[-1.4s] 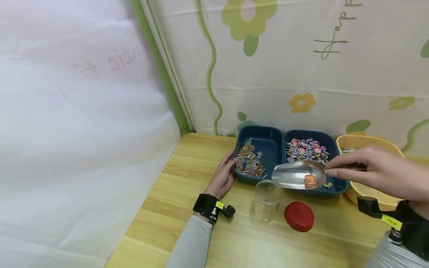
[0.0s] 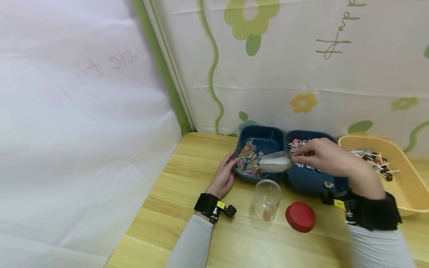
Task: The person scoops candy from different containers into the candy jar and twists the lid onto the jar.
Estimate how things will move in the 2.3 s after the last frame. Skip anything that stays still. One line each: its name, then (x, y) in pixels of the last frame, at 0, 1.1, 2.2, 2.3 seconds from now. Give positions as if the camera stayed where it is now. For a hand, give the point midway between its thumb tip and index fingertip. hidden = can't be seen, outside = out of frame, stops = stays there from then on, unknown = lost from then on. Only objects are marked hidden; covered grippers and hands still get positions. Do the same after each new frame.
metal scoop: (278, 162) (255, 162) (272, 141) hidden
pink lollipop: hidden (241, 165) (262, 142) hidden
right hand: (295, 163) (271, 163) (296, 149) unknown

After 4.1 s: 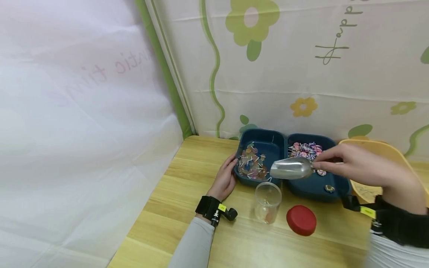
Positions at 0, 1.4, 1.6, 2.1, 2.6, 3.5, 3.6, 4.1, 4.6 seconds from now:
metal scoop: (296, 168) (255, 161) (255, 161) (282, 139) (312, 157) (312, 186) (312, 186) (310, 180) (264, 170)
pale pink lollipop: hidden (239, 161) (243, 157) (289, 144) (318, 165) (299, 189) (289, 189) hidden hidden
right hand: (316, 168) (271, 165) (272, 163) (305, 148) (342, 160) (338, 182) (338, 183) (336, 178) (278, 172)

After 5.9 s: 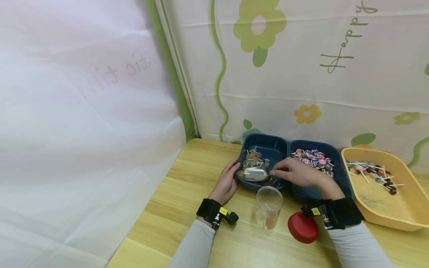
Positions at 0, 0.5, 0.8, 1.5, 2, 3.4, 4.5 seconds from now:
metal scoop: (257, 173) (258, 167) (261, 163) (286, 152) (308, 168) (300, 178) (256, 173)
yellow-orange lollipop: (242, 173) (242, 166) (253, 165) (288, 159) (311, 174) hidden hidden
right hand: (272, 177) (274, 170) (278, 167) (311, 159) (336, 169) (320, 179) (269, 176)

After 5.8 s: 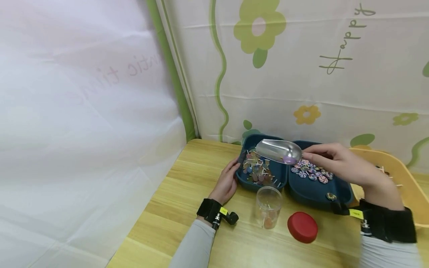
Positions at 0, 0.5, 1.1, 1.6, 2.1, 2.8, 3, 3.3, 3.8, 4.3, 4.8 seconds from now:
metal scoop: (283, 152) (308, 175) (314, 192) (288, 173) (258, 168) (257, 167) (257, 167) (263, 160) (295, 154) (317, 168) (313, 189)
purple lollipop: (289, 160) (314, 184) (259, 219) stops
blue lollipop: hidden hidden (250, 171) (250, 171) (250, 171) (241, 167) (246, 167) (251, 162) (302, 161) (323, 176) (315, 193)
right hand: (307, 159) (337, 174) (339, 189) (305, 174) (270, 172) (273, 171) (274, 170) (281, 165) (321, 160) (348, 171) (340, 188)

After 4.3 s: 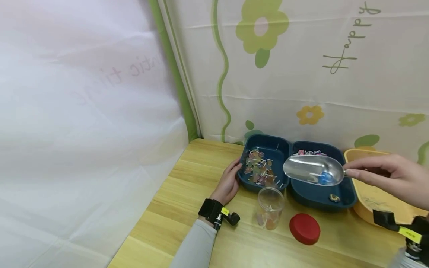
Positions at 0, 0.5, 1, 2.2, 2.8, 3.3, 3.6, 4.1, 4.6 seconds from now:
metal scoop: (319, 170) (314, 190) (315, 192) (260, 176) (260, 174) (259, 170) (259, 170) (259, 169) (267, 154)
blue lollipop: (324, 178) (317, 196) (290, 196) (261, 221) stops
lilac-pink lollipop: hidden hidden hidden hidden (247, 175) (244, 173) (244, 172) (244, 171) (251, 152)
right hand: (351, 173) (343, 190) (345, 191) (270, 181) (273, 177) (276, 175) (276, 175) (276, 174) (286, 162)

